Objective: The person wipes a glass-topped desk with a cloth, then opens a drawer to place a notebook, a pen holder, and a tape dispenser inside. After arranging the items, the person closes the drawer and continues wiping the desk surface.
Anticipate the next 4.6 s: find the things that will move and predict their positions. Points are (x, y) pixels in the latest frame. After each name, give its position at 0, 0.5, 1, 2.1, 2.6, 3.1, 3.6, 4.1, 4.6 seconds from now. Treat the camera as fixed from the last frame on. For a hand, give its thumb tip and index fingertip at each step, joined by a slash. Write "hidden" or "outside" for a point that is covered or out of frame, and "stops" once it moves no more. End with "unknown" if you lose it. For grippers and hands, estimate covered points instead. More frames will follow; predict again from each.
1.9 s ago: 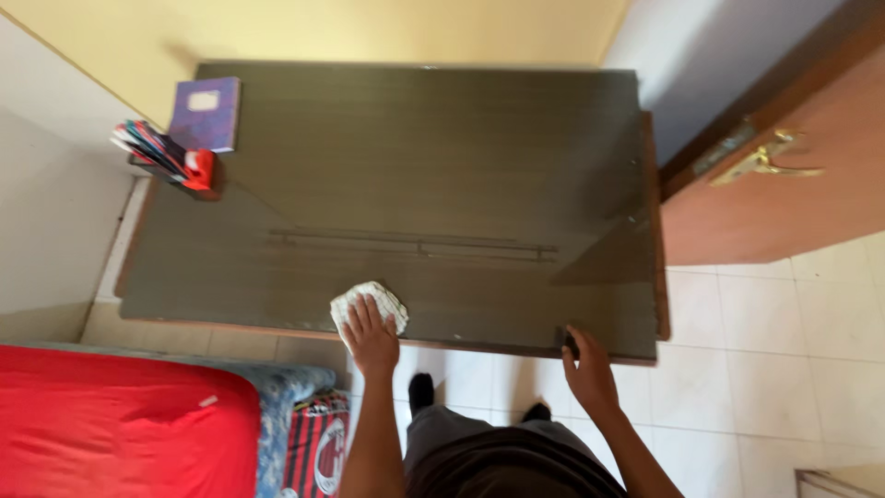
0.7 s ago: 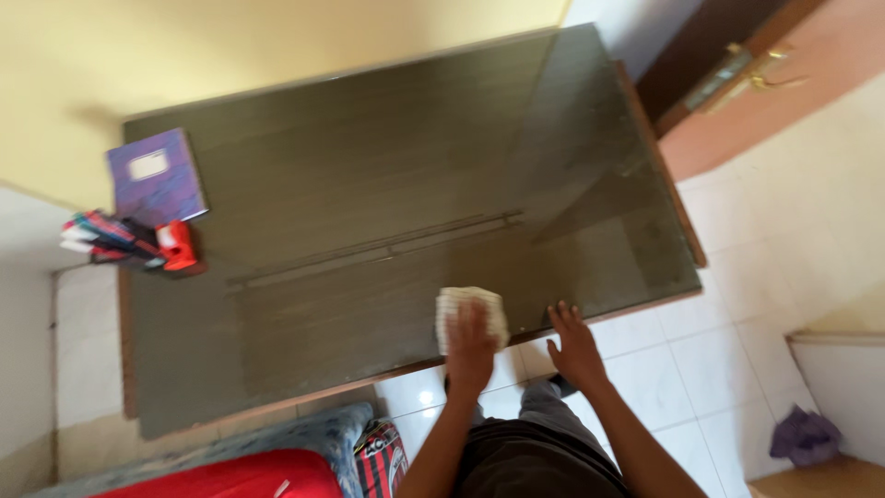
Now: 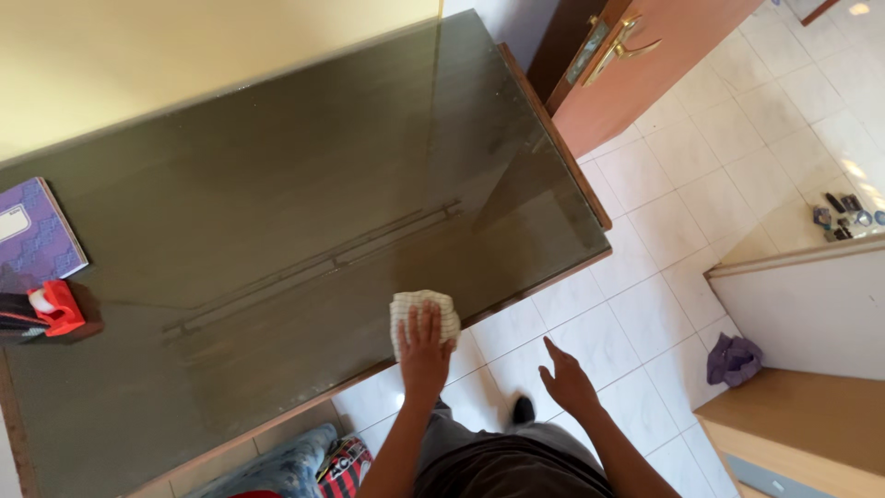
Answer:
white checkered cloth: (425, 322) (485, 307) (479, 294) (501, 272) (489, 269) (499, 274) stops
left hand: (452, 338)/(435, 306) (508, 327)/(502, 294) (509, 307)/(494, 279) (532, 280)/(521, 250) (521, 273)/(505, 247) (527, 359)/(531, 349) (511, 346)/(505, 345) (510, 358)/(520, 364) (510, 357)/(518, 365)
right hand: (541, 369)/(547, 337) (611, 389)/(610, 360) (597, 347)/(584, 348) (548, 277)/(526, 272) (536, 281)/(525, 279) (548, 281)/(533, 279) (554, 322)/(544, 323) (562, 340)/(551, 341) (561, 339)/(550, 341)

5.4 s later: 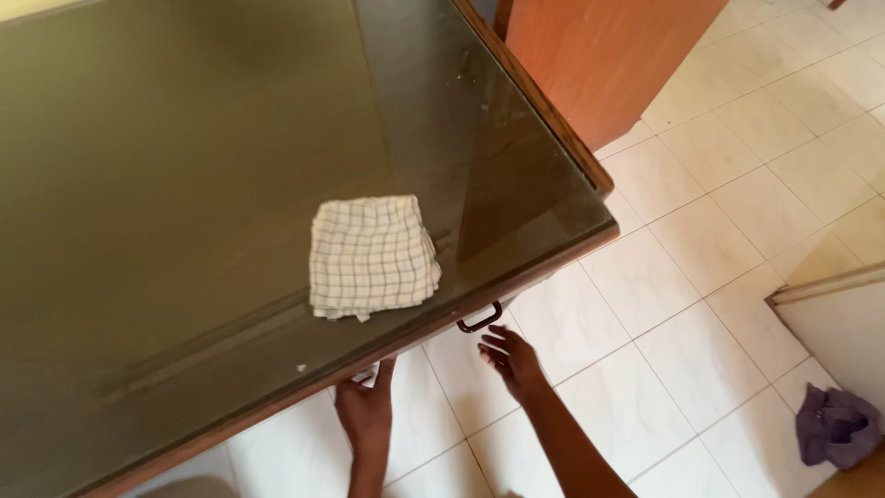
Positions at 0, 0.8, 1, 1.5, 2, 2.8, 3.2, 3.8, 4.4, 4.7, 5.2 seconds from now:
wooden drawer with red handle: hidden (465, 326) (483, 353) (492, 380) (491, 382) (475, 342) (464, 333) stops
wooden drawer with red handle: hidden hidden hidden hidden hidden hidden (455, 319) (468, 338) (479, 370) (478, 376) (477, 369)
left hand: (391, 361)/(368, 362) (419, 358)/(364, 323) (415, 355)/(358, 323) (418, 362)/(358, 326) (409, 378)/(359, 351) (414, 375)/(350, 357) (401, 355)/(364, 329) (398, 351)/(371, 329) (398, 354)/(372, 332) (399, 354)/(378, 337) (398, 352)/(382, 339)
right hand: (504, 327)/(488, 327) (480, 320)/(469, 321) (500, 360)/(488, 366) (518, 399)/(502, 397) (502, 407)/(523, 381) (488, 349)/(488, 328) (473, 328)/(466, 322) (477, 356)/(470, 353) (493, 397)/(486, 395) (489, 397)/(499, 385) (483, 382)/(497, 372)

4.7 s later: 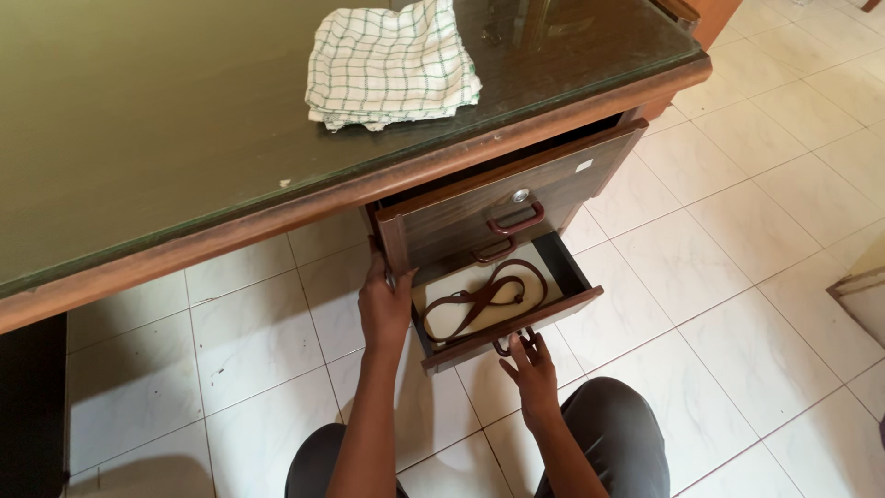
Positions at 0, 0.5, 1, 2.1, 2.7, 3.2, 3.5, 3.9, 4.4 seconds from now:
wooden drawer with lock and handle: (513, 195) (513, 195) (513, 195) (513, 195) (510, 197) (519, 216) (534, 245) (546, 265) (547, 273)
wooden drawer with red handle: (503, 310) (502, 303) (489, 277) (475, 269) (475, 269) hidden hidden hidden hidden
left hand: (410, 269)/(388, 252) (410, 267)/(391, 255) (411, 269)/(378, 252) (411, 271)/(381, 253) (423, 274)/(383, 250) (416, 291)/(397, 295) (435, 341)/(414, 343) (446, 377)/(427, 379) (451, 381)/(431, 379)
right hand: (515, 338)/(527, 334) (508, 324)/(524, 323) (477, 289)/(499, 277) (492, 284)/(505, 277) (530, 212)/(514, 226) (533, 247)/(532, 261) (560, 296)/(553, 305) (580, 326)/(573, 335) (581, 330)/(571, 336)

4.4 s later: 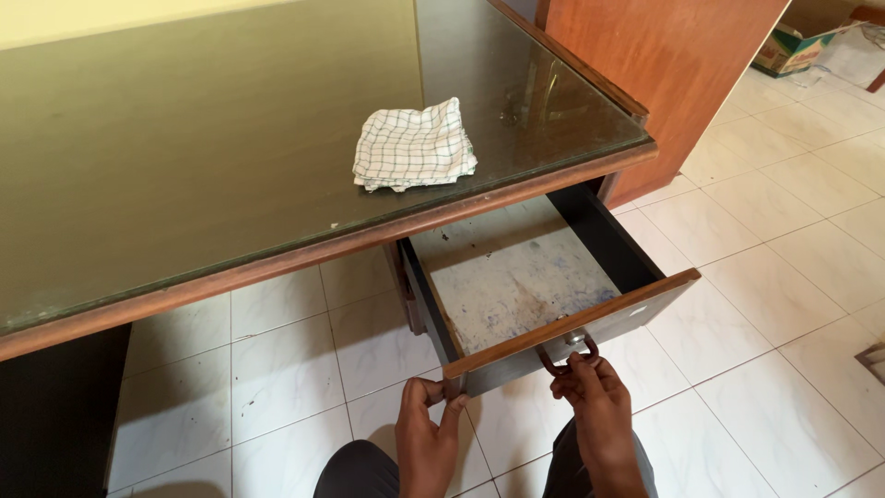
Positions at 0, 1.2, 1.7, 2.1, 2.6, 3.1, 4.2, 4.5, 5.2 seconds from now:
wooden drawer with lock and handle: (545, 303) (549, 305) (551, 305) (550, 305) (547, 319) (552, 323) (559, 304) stops
left hand: (462, 395)/(446, 393) (470, 395)/(446, 400) (472, 400)/(441, 373) (473, 393)/(448, 384) (474, 414)/(449, 413) (481, 417)/(453, 414) (471, 243)/(442, 192) (459, 246)/(428, 197) (439, 204)/(411, 173)
right hand: (579, 358)/(570, 363) (599, 347)/(578, 365) (617, 352)/(611, 368) (579, 301)/(582, 309) (600, 311)/(580, 357) (611, 318)/(583, 356) (470, 245)/(499, 173) (467, 250)/(480, 178) (464, 244)/(478, 173)

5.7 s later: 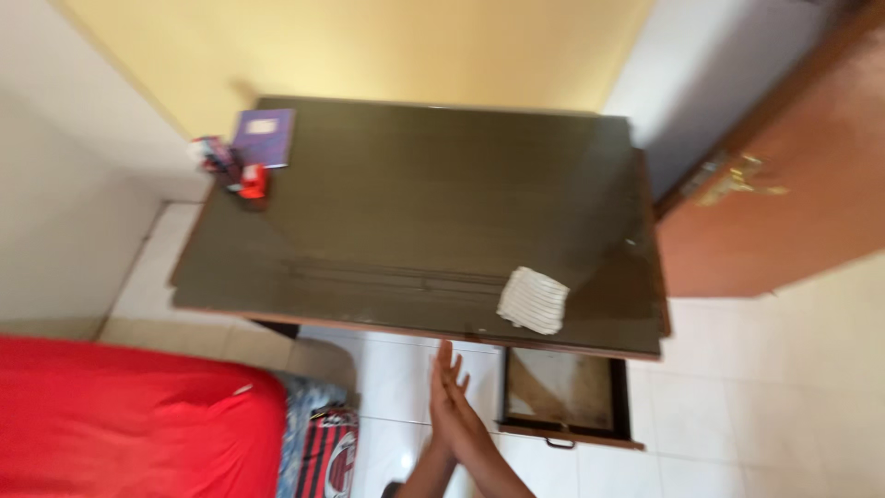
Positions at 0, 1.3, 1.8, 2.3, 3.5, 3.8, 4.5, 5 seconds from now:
stack of notebooks with purple cover: (263, 137) (263, 137) (282, 149) (285, 158) (373, 188) (363, 210) (357, 231) (358, 242)
left hand: (438, 370)/(447, 345) (333, 192)/(327, 183) (330, 190)/(314, 177) (321, 188)/(319, 173) (400, 241)/(402, 239) (375, 241)/(370, 232) (366, 278)/(366, 253) (362, 278)/(363, 271)
right hand: (445, 389)/(445, 371) (388, 252)/(390, 252) (367, 221)/(370, 223) (359, 207)/(362, 208) (422, 237)/(423, 244) (413, 270)/(416, 267) (409, 294)/(420, 271) (420, 293)/(420, 284)

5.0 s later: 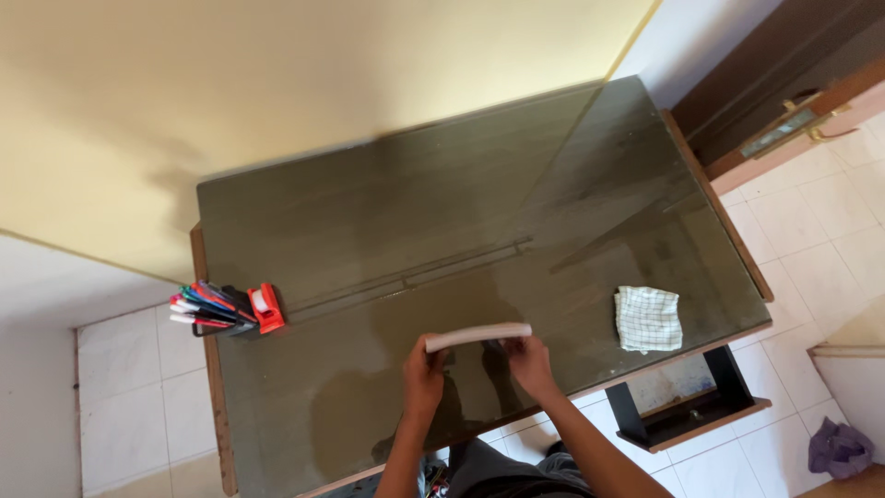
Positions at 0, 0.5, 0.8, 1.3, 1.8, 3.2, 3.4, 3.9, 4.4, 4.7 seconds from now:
stack of notebooks with purple cover: (477, 340) (538, 375) (653, 455) outside (755, 480) (666, 386) (664, 384) (682, 386) (657, 389) (661, 387)
left hand: (444, 348)/(441, 340) (504, 375)/(501, 356) (611, 442)/(602, 423) outside/(691, 497) (698, 466)/(687, 459) (617, 389)/(602, 377) (618, 386)/(604, 371) (648, 404)/(629, 386) (627, 409)/(609, 392) (634, 406)/(611, 392)
right hand: (506, 334)/(498, 322) (567, 388)/(564, 368) (674, 473)/(663, 448) outside outside/(769, 479) (699, 402)/(680, 389) (696, 401)/(680, 386) (712, 389)/(701, 382) (684, 401)/(676, 393) (687, 402)/(675, 393)

